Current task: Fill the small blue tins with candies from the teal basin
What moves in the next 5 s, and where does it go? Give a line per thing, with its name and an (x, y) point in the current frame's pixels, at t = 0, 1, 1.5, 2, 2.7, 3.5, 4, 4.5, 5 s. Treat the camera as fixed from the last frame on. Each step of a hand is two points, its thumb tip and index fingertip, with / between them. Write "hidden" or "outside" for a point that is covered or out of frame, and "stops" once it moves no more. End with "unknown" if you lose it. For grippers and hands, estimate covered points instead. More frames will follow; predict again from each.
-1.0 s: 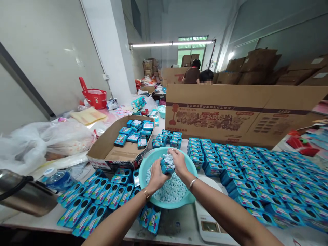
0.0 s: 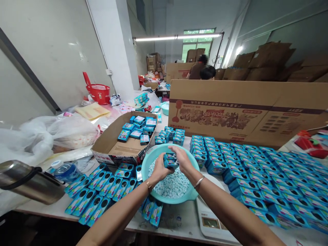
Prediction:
pair of small blue tins: (170, 161) (160, 165) (160, 163) (166, 162) (165, 164) (164, 167) (164, 176) (138, 192) (164, 164)
left hand: (172, 169)/(167, 153) (164, 176)/(160, 156) (164, 172)/(158, 154) (169, 172)/(161, 156) unknown
right hand: (172, 146)/(169, 147) (169, 166)/(170, 161) (169, 176)/(170, 174) (177, 147)/(177, 148) (176, 145)/(172, 147) (183, 148)/(177, 150) (174, 160)/(165, 161) (164, 163)/(161, 164) (183, 157)/(180, 158)

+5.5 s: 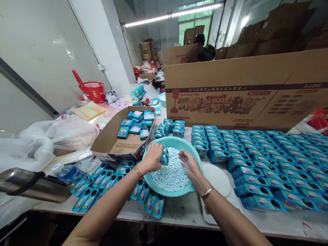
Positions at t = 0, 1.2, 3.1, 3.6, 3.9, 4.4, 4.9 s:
pair of small blue tins: (164, 156) (136, 182) (107, 173) stops
pair of small blue tins: (144, 134) (144, 134) (144, 134) (147, 130) (148, 128) (158, 129) (189, 183)
left hand: (158, 163)/(164, 153) (136, 202)/(134, 167) (151, 117)/(151, 117) unknown

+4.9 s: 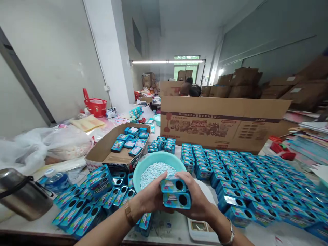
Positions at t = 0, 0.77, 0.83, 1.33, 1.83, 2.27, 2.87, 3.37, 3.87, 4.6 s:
pair of small blue tins: (175, 192) (150, 157) (152, 158) (157, 187) (161, 179) (159, 166) (161, 167) (162, 167) (149, 168) (158, 172)
left hand: (167, 174)/(175, 189) (155, 160)/(150, 148) (154, 163)/(151, 150) (154, 192)/(156, 177) (160, 182)/(158, 168) (160, 172)/(154, 157) (161, 172)/(156, 157) (162, 172)/(157, 157) (151, 171)/(146, 158) (156, 177)/(154, 165)
right hand: (173, 210)/(176, 175) (148, 199)/(142, 195) (152, 200)/(145, 197) (165, 168)/(166, 166) unknown

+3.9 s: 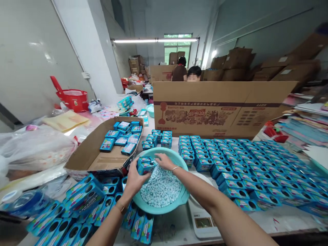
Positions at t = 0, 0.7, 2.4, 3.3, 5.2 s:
pair of small blue tins: (146, 165) (156, 169) hidden (158, 171) (162, 166)
left hand: (148, 173)/(141, 158) (154, 178)/(151, 164) unknown
right hand: (155, 155)/(154, 156) (156, 154)/(157, 160) (161, 143)/(158, 150) (169, 147)/(164, 149) (161, 151)/(158, 152)

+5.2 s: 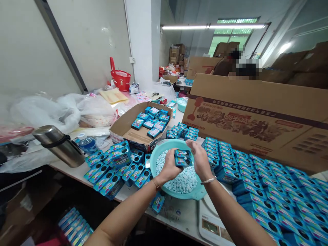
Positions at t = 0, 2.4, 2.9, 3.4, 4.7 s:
pair of small blue tins: (183, 159) (112, 142) stops
small blue tin: (153, 133) hidden (149, 118) (135, 128) (187, 166)
small blue tin: (160, 126) (160, 126) (156, 123) (151, 119) (198, 173)
right hand: (189, 144)/(184, 144) (175, 137)/(172, 134) unknown

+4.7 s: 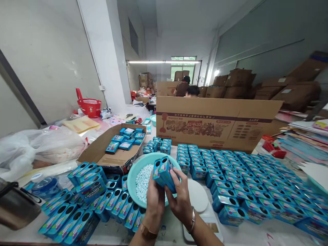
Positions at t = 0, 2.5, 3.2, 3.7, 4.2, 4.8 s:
small blue tin: (160, 172) (153, 172) (155, 172) (156, 173) (155, 170) (150, 186)
small blue tin: (169, 175) (154, 165) (156, 166) (155, 167) (154, 164) (151, 180)
left hand: (152, 170)/(162, 167) (154, 178)/(153, 163) (155, 176)/(155, 162) (156, 177)/(155, 163) (155, 175)/(153, 162) (146, 191)/(153, 181)
right hand: (170, 187)/(170, 173) (163, 154)/(162, 154) (161, 154)/(160, 156) (160, 156)/(159, 158) (157, 154)/(156, 155) unknown

